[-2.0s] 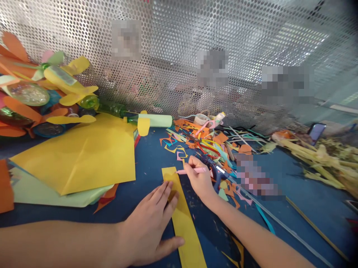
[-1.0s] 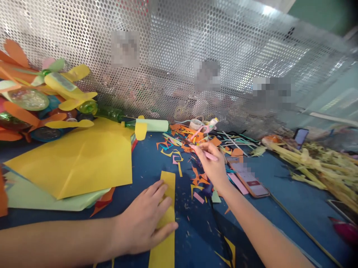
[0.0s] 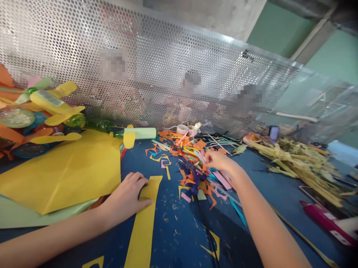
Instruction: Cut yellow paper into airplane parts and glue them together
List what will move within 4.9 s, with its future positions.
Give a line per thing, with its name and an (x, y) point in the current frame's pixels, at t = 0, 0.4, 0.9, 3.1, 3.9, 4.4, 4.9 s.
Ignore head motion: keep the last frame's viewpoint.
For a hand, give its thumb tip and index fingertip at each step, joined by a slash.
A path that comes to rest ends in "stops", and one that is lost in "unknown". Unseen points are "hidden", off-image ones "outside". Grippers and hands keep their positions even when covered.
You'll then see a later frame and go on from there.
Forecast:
yellow paper strip: (144, 222) (138, 215) (141, 201) (148, 185) (145, 183) (145, 181) (153, 180)
scissors with red and yellow handles: (189, 153) (189, 153) (189, 153) (186, 149) (166, 168) (166, 167) (168, 170)
left hand: (152, 198)/(150, 186) (152, 190)/(151, 166) (153, 181)/(156, 175) (151, 158)/(157, 158) (152, 148)/(155, 153) (151, 149)/(155, 154) (152, 152)/(157, 155)
right hand: (208, 165)/(209, 163) (202, 170)/(207, 172) (192, 178)/(207, 195) (186, 148)/(176, 153) (164, 170)/(157, 170) (163, 170)/(160, 173) (164, 169)/(160, 181)

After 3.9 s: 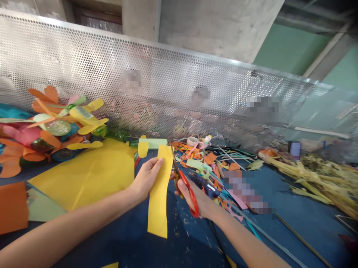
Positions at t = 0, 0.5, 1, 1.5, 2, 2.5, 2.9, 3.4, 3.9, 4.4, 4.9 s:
yellow paper strip: (159, 191) (159, 190) (167, 190) (170, 185) (170, 183) (166, 175) (165, 195) (164, 190) (159, 192) (154, 189) (157, 175)
scissors with red and yellow handles: (180, 179) (180, 177) (182, 181) (183, 180) (183, 179) (184, 179) (185, 177) (185, 176) stops
left hand: (166, 158)/(169, 164) (166, 160)/(169, 165) (167, 162)/(171, 166) (167, 162)/(173, 167) (168, 161)/(173, 165) (169, 161)/(173, 164) (169, 162)/(174, 168) (171, 163)/(174, 171) (169, 162)/(173, 169) (167, 161)/(170, 165) (185, 181)/(184, 197)
right hand: (177, 180)/(170, 180) (177, 180)/(172, 183) (177, 179)/(173, 191) (177, 178)/(179, 189) (176, 179)/(181, 191) (182, 178)/(173, 191) (182, 176)/(178, 188) (182, 175)/(184, 187) (181, 174)/(185, 187) (181, 174)/(183, 186) (181, 174)/(180, 186)

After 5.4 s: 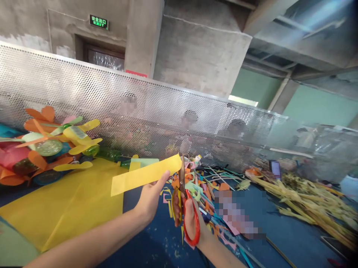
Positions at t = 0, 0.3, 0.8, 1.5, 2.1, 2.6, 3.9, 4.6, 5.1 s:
yellow paper strip: (147, 175) (144, 177) (147, 176) (148, 178) (148, 176) (150, 168) (153, 162) (156, 162) (158, 163)
left hand: (168, 172)/(170, 169) (168, 174)/(170, 174) (167, 174)/(169, 174) (167, 177)/(171, 177) (167, 175)/(169, 174) (164, 170)/(164, 170) (157, 163)/(158, 163) (161, 166)/(162, 169) (163, 170)/(163, 175)
right hand: (184, 196)/(172, 203) (179, 198)/(170, 205) (178, 197)/(170, 204) (180, 196)/(169, 200) (179, 192)/(170, 205) (179, 190)/(180, 206) (174, 193)/(182, 207) (176, 194)/(174, 210) (178, 193)/(176, 209)

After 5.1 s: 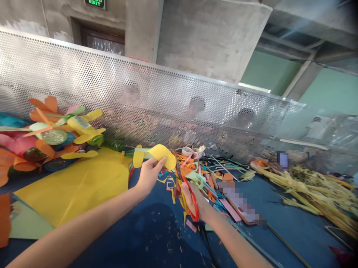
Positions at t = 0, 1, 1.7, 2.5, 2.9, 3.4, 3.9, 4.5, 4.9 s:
yellow paper strip: (161, 153) (160, 152) (158, 148) (167, 162) (171, 162) (160, 192) (169, 174) (173, 180) (173, 182)
scissors with red and yellow handles: (182, 183) (183, 181) (183, 180) (192, 173) (197, 170) (188, 177) (186, 179) (188, 181) (188, 181)
left hand: (166, 159)/(167, 164) (165, 158)/(166, 161) (165, 158)/(164, 152) (174, 173)/(174, 158) (157, 151)/(163, 155) (171, 188)/(171, 190) (171, 164)/(174, 161) (176, 167)/(178, 164) (178, 169)/(177, 168)
right hand: (181, 181)/(179, 196) (179, 182)/(183, 194) (179, 180)/(184, 192) (179, 180)/(186, 180) (190, 177)/(191, 174) (182, 180)/(183, 179) (186, 176)/(178, 185) (181, 178)/(174, 178) (182, 176)/(174, 177)

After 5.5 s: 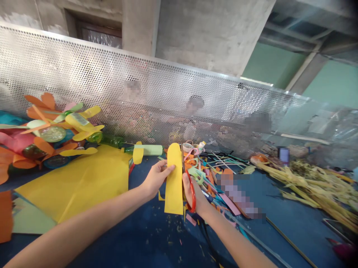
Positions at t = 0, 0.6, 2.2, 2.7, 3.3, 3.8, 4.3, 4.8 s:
yellow paper strip: (174, 179) (175, 179) (161, 174) (163, 176) (164, 178) (168, 181) (173, 181) (169, 176)
left hand: (177, 166)/(176, 165) (177, 166)/(176, 165) (170, 155)/(170, 157) (170, 156)/(170, 157) (171, 157)/(170, 158) stops

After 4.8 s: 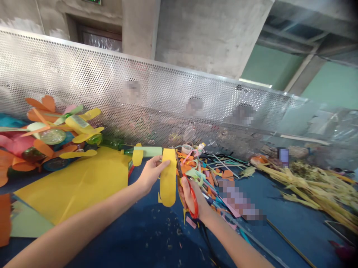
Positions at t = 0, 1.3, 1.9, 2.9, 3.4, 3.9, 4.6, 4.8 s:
yellow paper strip: (168, 178) (174, 159) (161, 179) (161, 180) (153, 173) (172, 161) (149, 156) (147, 159)
left hand: (170, 161)/(170, 162) (174, 162)/(170, 157) (172, 159)/(174, 164) (174, 162)/(175, 167) (166, 159)/(167, 161) (183, 175)/(185, 198) (166, 156)/(163, 151) (166, 158)/(165, 153)
right hand: (179, 178)/(181, 192) (192, 188)/(186, 198) (187, 180)/(179, 194) (184, 176)/(186, 188) (184, 175)/(187, 189) (189, 176)/(189, 191) (177, 188)/(173, 200) (177, 187)/(171, 196)

